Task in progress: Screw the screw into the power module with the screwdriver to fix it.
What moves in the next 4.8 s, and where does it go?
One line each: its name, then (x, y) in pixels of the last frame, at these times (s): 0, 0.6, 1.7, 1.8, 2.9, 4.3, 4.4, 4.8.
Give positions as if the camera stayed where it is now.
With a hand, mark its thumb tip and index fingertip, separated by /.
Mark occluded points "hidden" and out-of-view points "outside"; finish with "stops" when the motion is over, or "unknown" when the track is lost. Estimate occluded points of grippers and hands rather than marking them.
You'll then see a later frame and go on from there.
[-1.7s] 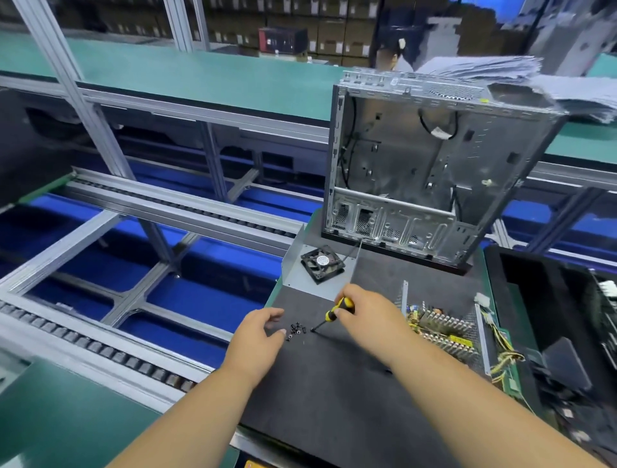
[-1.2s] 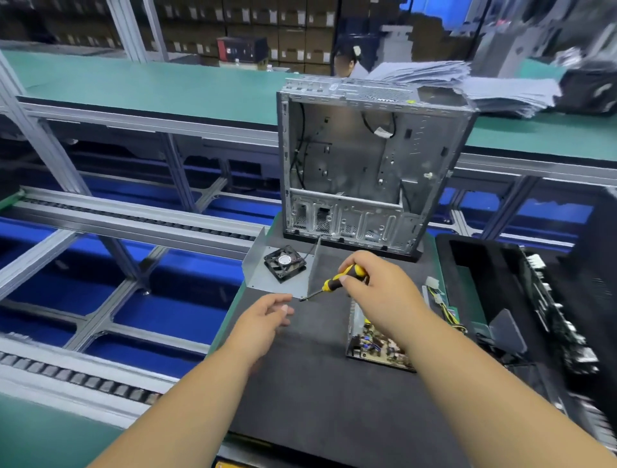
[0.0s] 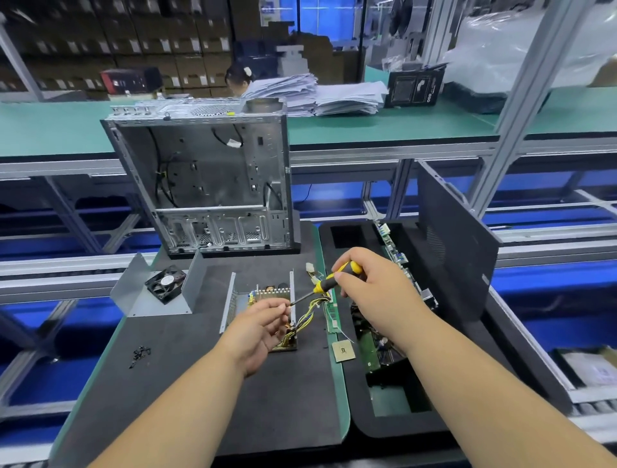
yellow and black screwdriver: (325, 285) (333, 288) (308, 302) (306, 309) (285, 323) stops
left hand: (284, 310)/(289, 305) (292, 313)/(297, 306) (279, 336)/(282, 306) (285, 337)/(282, 305) (290, 336)/(284, 309) (292, 354)/(280, 302) stops
right hand: (339, 272)/(335, 275) (349, 276)/(342, 277) (324, 296)/(319, 293) (317, 305)/(313, 302) (288, 319)/(291, 315) (290, 320)/(288, 313) (292, 319)/(288, 314) (296, 323)/(292, 315)

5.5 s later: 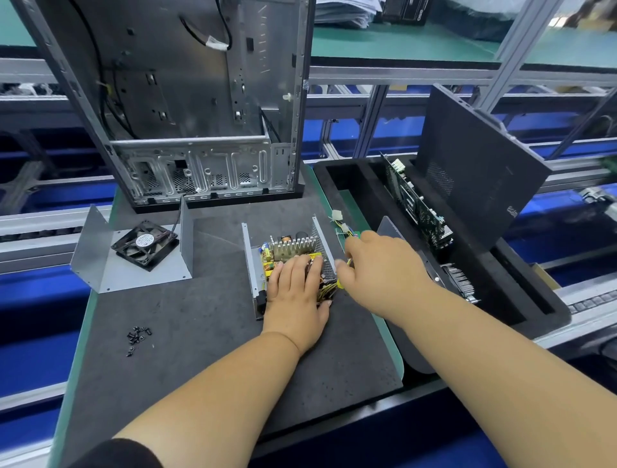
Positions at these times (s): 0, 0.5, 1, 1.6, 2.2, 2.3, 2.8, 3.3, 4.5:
right hand: (338, 255)/(355, 257) (332, 269)/(352, 269) (341, 266)/(340, 254) (361, 272)/(345, 261) (342, 260)/(358, 277) (341, 260)/(358, 268) (355, 273)/(355, 264) (346, 260)/(362, 275) (345, 271)/(346, 264)

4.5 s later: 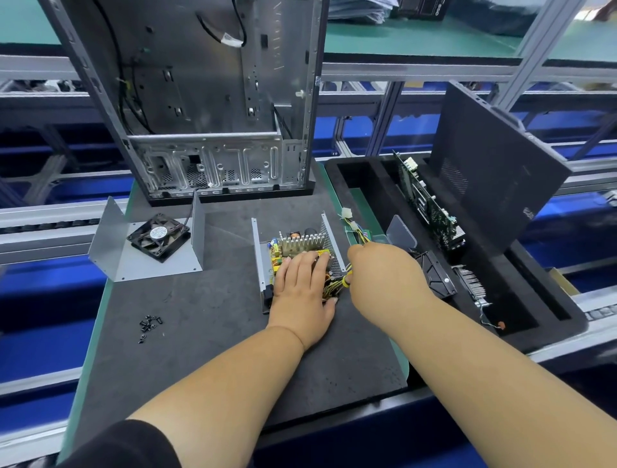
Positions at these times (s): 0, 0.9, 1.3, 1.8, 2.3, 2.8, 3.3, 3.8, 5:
yellow and black screwdriver: (346, 280) (348, 281) (378, 244) (339, 224) (247, 229) (206, 236) (201, 237) (183, 208) (197, 201)
small black screw: hidden hidden hidden hidden hidden hidden hidden (142, 235) (157, 222)
left hand: (331, 299)/(320, 255) (332, 304)/(321, 258) (340, 285)/(327, 245) (244, 262)/(249, 260) (136, 292)/(129, 301) (149, 318)/(145, 317) (144, 304)/(146, 307) (136, 249)/(135, 242) (153, 225)/(156, 218)
right hand: (352, 269)/(353, 261) (348, 272)/(354, 264) (386, 235)/(388, 234) (360, 218)/(348, 225) (266, 222)/(251, 221) (224, 227)/(213, 227) (220, 227)/(208, 226) (208, 192)/(193, 195) (221, 189)/(207, 189)

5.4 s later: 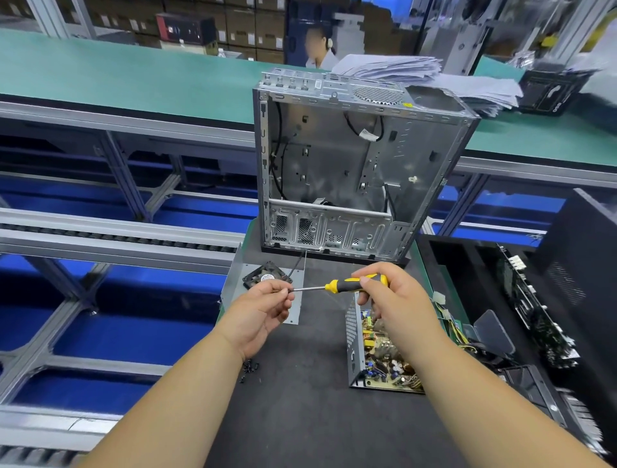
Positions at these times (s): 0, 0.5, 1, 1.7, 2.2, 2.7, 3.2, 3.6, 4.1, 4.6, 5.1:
yellow and black screwdriver: (341, 286) (372, 294) (439, 314) (516, 318) (510, 322) (480, 331) (436, 297) (402, 295) (476, 301) (480, 322) (450, 298)
open power supply module with wires: (388, 351) (388, 351) (388, 351) (388, 351) (390, 351) (386, 349) (393, 363) (409, 360) (419, 326) (409, 338) (400, 337)
small black screw: (291, 290) (314, 290) (384, 294) (464, 290) (495, 269) (466, 285) (414, 256) (375, 259) (455, 255) (458, 278) (426, 259)
left hand: (288, 293)/(293, 288) (307, 290)/(316, 290) (368, 290)/(385, 293) (379, 299)/(394, 278) (349, 316)/(376, 300) (347, 316)/(364, 296) (362, 373)/(351, 341) (419, 400)/(382, 382) (468, 365)/(439, 368) (405, 292)/(390, 271) (381, 304)/(363, 299)
right hand: (364, 279)/(354, 277) (392, 294)/(383, 291) (444, 320)/(440, 319) (523, 319)/(526, 331) (516, 332)/(505, 334) (464, 340)/(458, 335) (421, 305)/(415, 303) (405, 311)/(387, 304) (470, 314)/(460, 310) (474, 332)/(466, 333) (443, 304)/(442, 310)

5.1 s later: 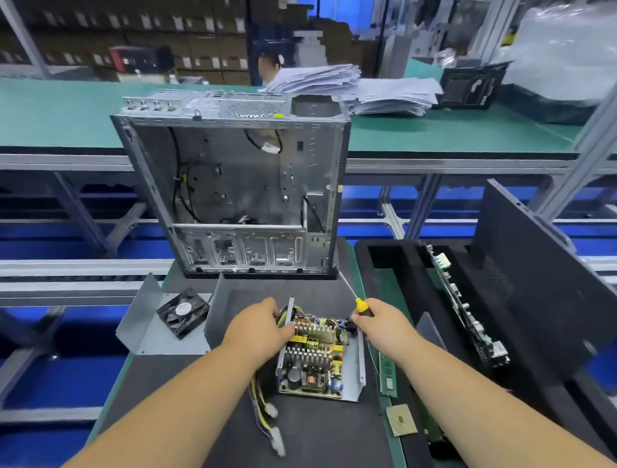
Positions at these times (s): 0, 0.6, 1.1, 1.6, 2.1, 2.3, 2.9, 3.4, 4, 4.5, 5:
yellow and black screwdriver: (362, 307) (333, 297) (360, 288) (359, 296) (351, 297) (346, 302) (337, 307) (333, 308) (333, 309) (330, 309) (328, 311)
small black screw: (336, 268) (298, 275) (325, 264) (322, 284) (316, 291) (313, 299) (314, 316) (312, 322) (312, 325) hidden hidden
left hand: (292, 322)/(274, 319) (275, 345)/(248, 338) (315, 296)/(306, 296) (319, 312)/(309, 315) (317, 315)/(306, 317) (320, 312)/(310, 315) stops
right hand: (356, 315)/(356, 321) (330, 308)/(326, 312) (361, 300)/(366, 291) (360, 300)/(365, 297) (361, 304)/(355, 297) (354, 308)/(348, 301) (336, 306)/(339, 300) (328, 304)/(336, 301) (329, 306)/(335, 302) (324, 306)/(331, 301) (332, 311)/(327, 304)

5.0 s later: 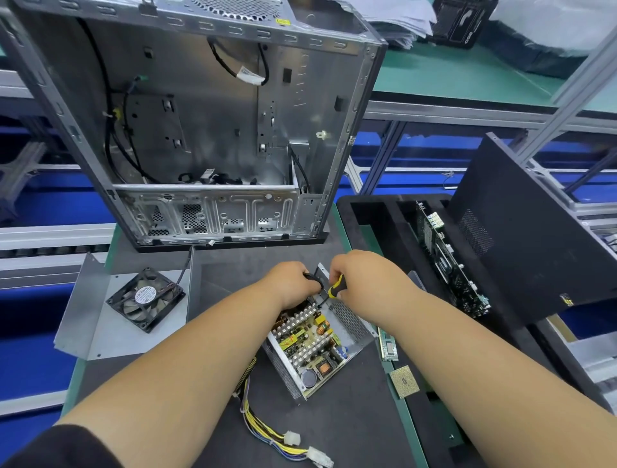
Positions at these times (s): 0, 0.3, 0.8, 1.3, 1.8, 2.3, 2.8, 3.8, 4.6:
right hand: (340, 287)/(333, 280) (331, 282)/(345, 283) (340, 276)/(339, 269) (325, 264)/(349, 277) (324, 272)/(342, 268) (333, 278)/(340, 269) (331, 277)/(346, 272) (335, 280)/(343, 271) (336, 280)/(343, 269)

